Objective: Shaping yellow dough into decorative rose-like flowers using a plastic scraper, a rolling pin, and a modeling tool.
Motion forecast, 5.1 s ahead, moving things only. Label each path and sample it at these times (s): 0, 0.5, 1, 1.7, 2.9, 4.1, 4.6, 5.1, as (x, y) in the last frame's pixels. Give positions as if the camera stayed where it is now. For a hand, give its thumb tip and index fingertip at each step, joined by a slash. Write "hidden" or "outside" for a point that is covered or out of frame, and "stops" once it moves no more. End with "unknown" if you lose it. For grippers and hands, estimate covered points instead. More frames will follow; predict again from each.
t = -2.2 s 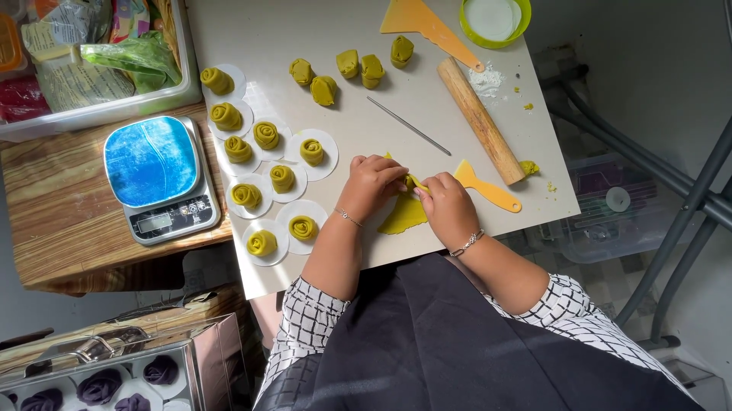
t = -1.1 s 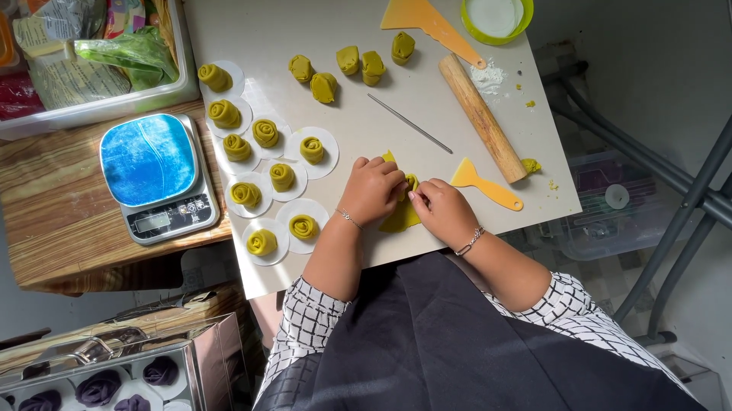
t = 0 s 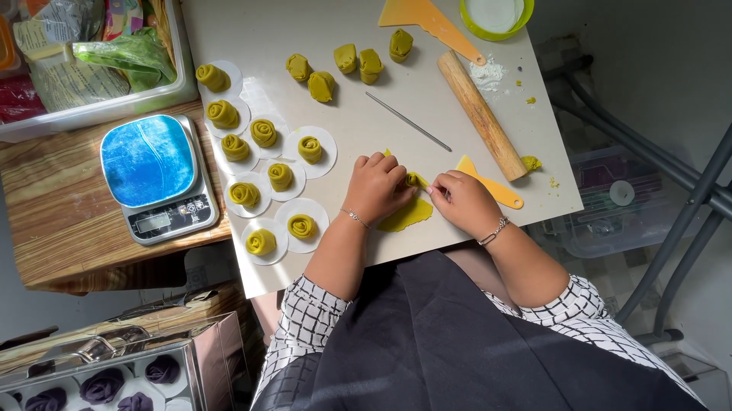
left hand: (412, 187)/(398, 183) (411, 189)/(398, 186) (405, 179)/(396, 185) (404, 184)/(395, 180) (403, 177)/(401, 167) (424, 204)/(396, 175) (401, 196)/(384, 167) (412, 198)/(391, 168)
right hand: (435, 189)/(438, 193) (424, 199)/(425, 202) (414, 200)/(409, 197) (415, 186)/(414, 169) stops

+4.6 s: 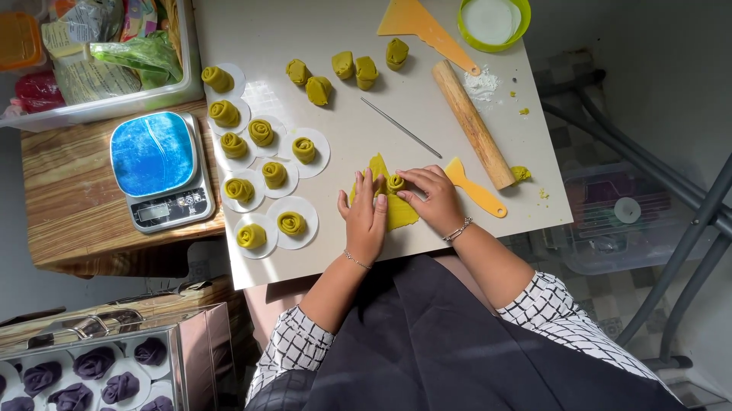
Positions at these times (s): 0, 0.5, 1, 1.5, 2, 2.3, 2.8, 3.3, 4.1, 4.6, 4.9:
small orange plastic scraper: (471, 187) (471, 187) (471, 187) (471, 187) (471, 187) (471, 187) (471, 187) (471, 187) (467, 186) (458, 202) (458, 231)
left hand: (383, 197)/(369, 169) (393, 200)/(376, 170) (386, 202)/(378, 174) (379, 202)/(375, 175) (389, 204)/(380, 173) (393, 205)/(382, 174) (375, 203)/(373, 176) (388, 204)/(378, 172) (378, 205)/(363, 179) (385, 242)/(375, 216) (378, 238)/(369, 218)
right hand: (400, 191)/(398, 172) (399, 192)/(397, 173) (400, 194)/(401, 172) (395, 194)/(399, 175) (402, 194)/(404, 177) (405, 191)/(403, 175) (398, 197)/(401, 174) (399, 197)/(400, 177) (484, 208)/(493, 198) (482, 217)/(482, 198) (481, 241)/(477, 229)

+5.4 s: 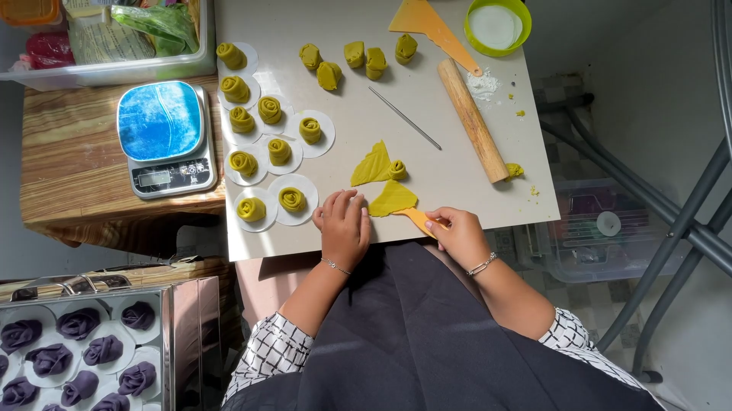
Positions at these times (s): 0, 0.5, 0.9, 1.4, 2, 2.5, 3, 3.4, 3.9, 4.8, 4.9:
small orange plastic scraper: (415, 216) (397, 220) (397, 217) (394, 225) (453, 176) (442, 144) stops
flat yellow dough petal: (392, 200) (390, 199) (390, 198) (394, 198) (398, 196) (400, 191) (398, 177) (401, 174) (395, 172) stops
left hand: (363, 212)/(363, 198) (359, 211)/(358, 188) (358, 215)/(364, 189) (353, 202)/(368, 183) (382, 202)/(380, 196) (384, 189)/(385, 181) (394, 179)/(385, 170) (397, 179)/(391, 165) (394, 180)/(392, 165) (386, 174)/(386, 166) (387, 175)/(386, 167)
right hand: (433, 225)/(430, 215) (414, 230)/(410, 219) (414, 222)/(410, 215) (415, 229)/(409, 225) (438, 201)/(451, 183) (404, 207)/(404, 188) (420, 171)/(413, 169) (418, 176)/(413, 166) (411, 164)/(411, 158) (404, 171)/(405, 159) (402, 172)/(402, 158)

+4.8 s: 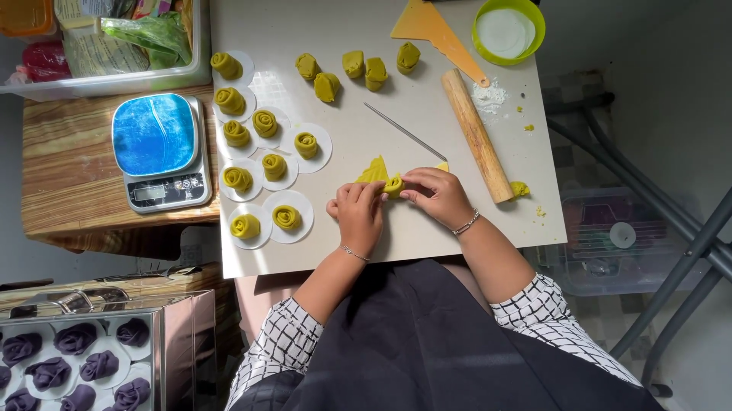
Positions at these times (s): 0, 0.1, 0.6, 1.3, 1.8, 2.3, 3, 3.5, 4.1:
left hand: (383, 194)/(383, 186) (384, 194)/(384, 186) (382, 193)/(381, 182) (410, 231)/(385, 196) (407, 221)/(382, 181) (408, 214)/(382, 174) (410, 200)/(396, 161) (390, 195)/(382, 168) (385, 191)/(378, 167)

